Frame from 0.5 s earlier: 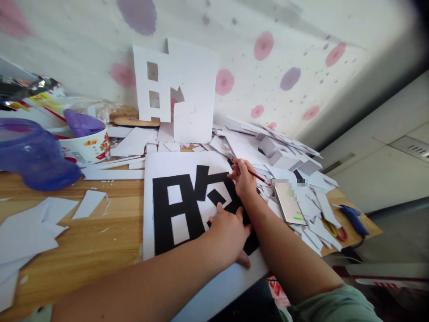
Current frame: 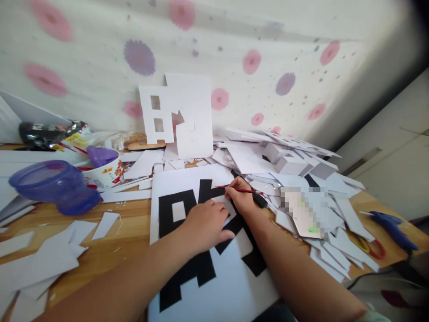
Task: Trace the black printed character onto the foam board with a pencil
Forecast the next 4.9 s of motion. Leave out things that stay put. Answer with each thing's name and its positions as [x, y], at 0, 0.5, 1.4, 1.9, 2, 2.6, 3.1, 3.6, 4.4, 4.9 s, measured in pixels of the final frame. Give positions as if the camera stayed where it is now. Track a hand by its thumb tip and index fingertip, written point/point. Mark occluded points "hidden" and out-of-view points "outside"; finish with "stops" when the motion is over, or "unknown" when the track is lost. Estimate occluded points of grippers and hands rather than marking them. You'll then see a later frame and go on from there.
red pencil: [240, 191] [236, 195] [242, 193] [250, 190] [252, 191] [239, 190] [235, 189] [234, 188] [231, 187] [230, 178]
left hand: [235, 237]/[227, 218] [219, 224]/[216, 201] [217, 224]/[215, 201] [216, 224]/[214, 201] [216, 223]/[214, 201] [217, 224]/[215, 201] stops
right hand: [227, 188]/[231, 189] [221, 192]/[224, 194] [230, 190]/[232, 192] [238, 186]/[241, 189] [240, 186]/[242, 188] [225, 187]/[228, 188] [222, 189]/[226, 190] [221, 187]/[224, 189] [220, 184]/[222, 185] [218, 172]/[222, 179]

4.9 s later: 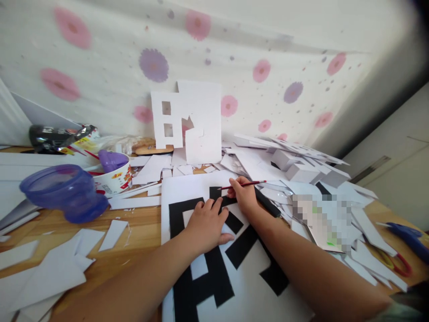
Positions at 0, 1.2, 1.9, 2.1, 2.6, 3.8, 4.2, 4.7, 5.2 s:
red pencil: [243, 185] [237, 183] [243, 182] [244, 182] [243, 182] [235, 188] [234, 190] stops
left hand: [233, 237]/[228, 211] [220, 223]/[214, 198] [220, 221]/[214, 198] [220, 222]/[215, 198] [215, 217]/[212, 196] [200, 200]/[211, 192] [205, 201]/[211, 192] [206, 201]/[211, 193] [209, 203]/[211, 195]
right hand: [230, 178]/[234, 186] [223, 180]/[227, 185] [232, 180]/[236, 184] [235, 181]/[238, 184] [232, 176]/[235, 183] [221, 186]/[227, 191] [221, 188]/[227, 193] [221, 191]/[227, 195] [221, 194]/[227, 198]

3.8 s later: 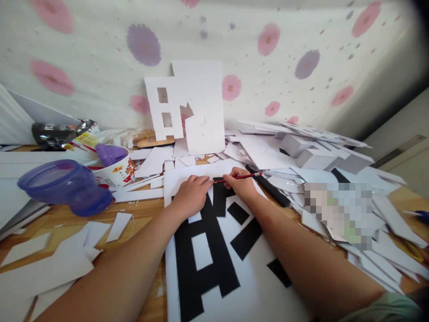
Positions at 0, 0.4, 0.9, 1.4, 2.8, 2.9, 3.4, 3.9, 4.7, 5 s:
left hand: [203, 191]/[214, 182] [208, 192]/[214, 182] [210, 192]/[214, 184] [212, 193]/[214, 185] [192, 198]/[203, 191] [192, 199]/[203, 191] stops
right hand: [224, 176]/[231, 181] [224, 178]/[231, 183] [224, 181]/[231, 185] [224, 185]/[231, 188] [216, 181]/[224, 184] [216, 181]/[224, 184] [219, 185]/[227, 188] [222, 187]/[229, 190] stops

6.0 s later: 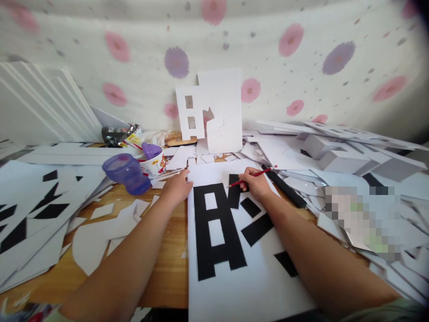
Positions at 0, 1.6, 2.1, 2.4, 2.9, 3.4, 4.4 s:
red pencil: [252, 176] hidden [263, 178] [254, 175] [219, 177] [215, 180] [224, 178]
white paper sheet with black printed character: [237, 221] [247, 208] [237, 222] stops
left hand: [191, 182]/[190, 172] [236, 276]/[256, 259] [222, 234]/[222, 207] [224, 236]/[222, 206] [224, 237]/[222, 208] [219, 227]/[211, 200] [215, 217]/[206, 197]

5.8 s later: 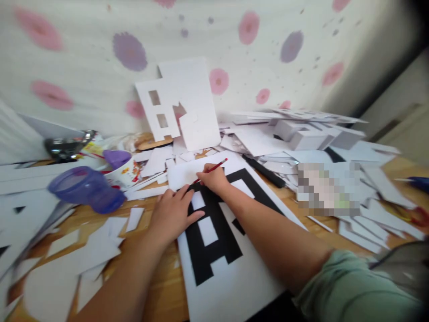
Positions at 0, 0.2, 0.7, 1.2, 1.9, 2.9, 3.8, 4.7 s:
red pencil: [210, 171] [210, 171] [216, 168] [221, 166] [214, 175] [216, 194] [220, 195] [221, 191]
left hand: [200, 210]/[193, 192] [200, 212]/[192, 193] [201, 212]/[192, 194] [198, 211]/[190, 194] [193, 219]/[190, 193] [191, 217]/[194, 197] [191, 216]/[195, 197] [194, 207]/[194, 199]
right hand: [198, 176]/[202, 177] [198, 176]/[203, 178] [204, 174]/[209, 174] [214, 170]/[219, 168] [201, 175]/[209, 178] [199, 197]/[204, 200] [201, 203]/[209, 205] [202, 201]/[210, 202]

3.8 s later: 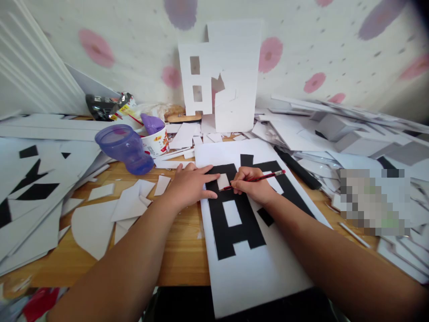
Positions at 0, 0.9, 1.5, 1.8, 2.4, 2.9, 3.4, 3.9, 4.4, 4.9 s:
red pencil: [255, 180] [255, 176] [260, 172] [263, 171] [258, 172] [262, 172] [262, 172] [251, 171] [247, 172] [253, 170]
left hand: [216, 194]/[221, 177] [220, 186]/[220, 178] stops
right hand: [231, 184]/[240, 187] [233, 181]/[241, 185] [241, 179]/[250, 181] [244, 177]/[252, 179] [239, 169]/[246, 174] [242, 174]/[249, 177] [242, 177]/[252, 179] [232, 170]/[240, 174] [228, 172]/[235, 176] [234, 170]/[242, 174]

